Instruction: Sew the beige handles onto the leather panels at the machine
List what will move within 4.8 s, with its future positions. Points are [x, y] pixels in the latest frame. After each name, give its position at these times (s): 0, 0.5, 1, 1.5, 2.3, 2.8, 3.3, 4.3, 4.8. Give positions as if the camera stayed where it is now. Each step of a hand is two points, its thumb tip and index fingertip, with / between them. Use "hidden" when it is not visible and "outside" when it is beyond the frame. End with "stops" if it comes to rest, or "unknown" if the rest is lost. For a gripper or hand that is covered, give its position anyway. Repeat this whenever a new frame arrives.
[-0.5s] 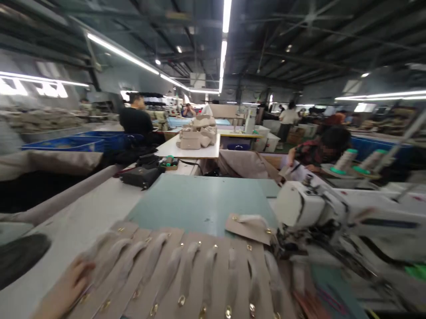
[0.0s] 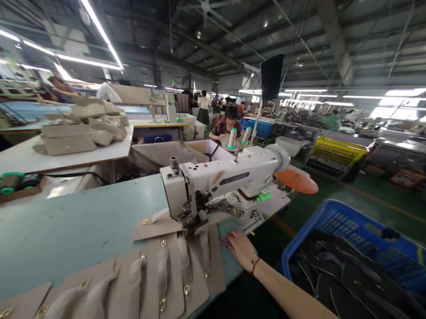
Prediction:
beige leather panel with wrapped handle: [211, 257] [205, 253] [211, 258] [211, 262] [193, 282] [173, 303] [148, 273] [156, 235] [159, 234]
pink thread snips: [226, 243] [232, 232] [232, 232] [240, 242] [227, 236] stops
right hand: [230, 243]/[228, 241] [210, 256]/[206, 252] [218, 261]/[217, 255] [247, 246]/[245, 247] [221, 262]/[217, 265] [199, 295]/[196, 306] [196, 259]/[188, 272] [185, 231]/[181, 247] [182, 233]/[177, 251]

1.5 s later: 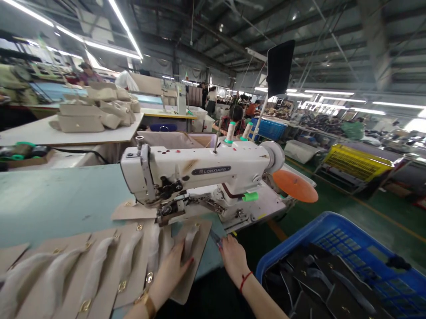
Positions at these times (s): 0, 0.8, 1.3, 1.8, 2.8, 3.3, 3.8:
beige leather panel with wrapped handle: [189, 255] [161, 270] [132, 287] [117, 253] [133, 218] stops
pink thread snips: [218, 240] [203, 231] stops
right hand: [224, 246]/[223, 246] [188, 256]/[184, 258] [143, 285]/[141, 295] [153, 247]/[144, 259] [156, 217]/[150, 233] [151, 219]/[145, 236] [151, 219]/[144, 237]

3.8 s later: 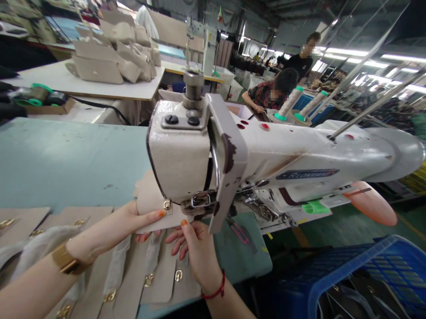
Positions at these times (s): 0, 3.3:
beige leather panel with wrapped handle: [158, 202] [137, 259]
left hand: [165, 214]/[165, 216] [100, 159]/[85, 117]
right hand: [184, 217]/[174, 235] [233, 240]/[229, 242]

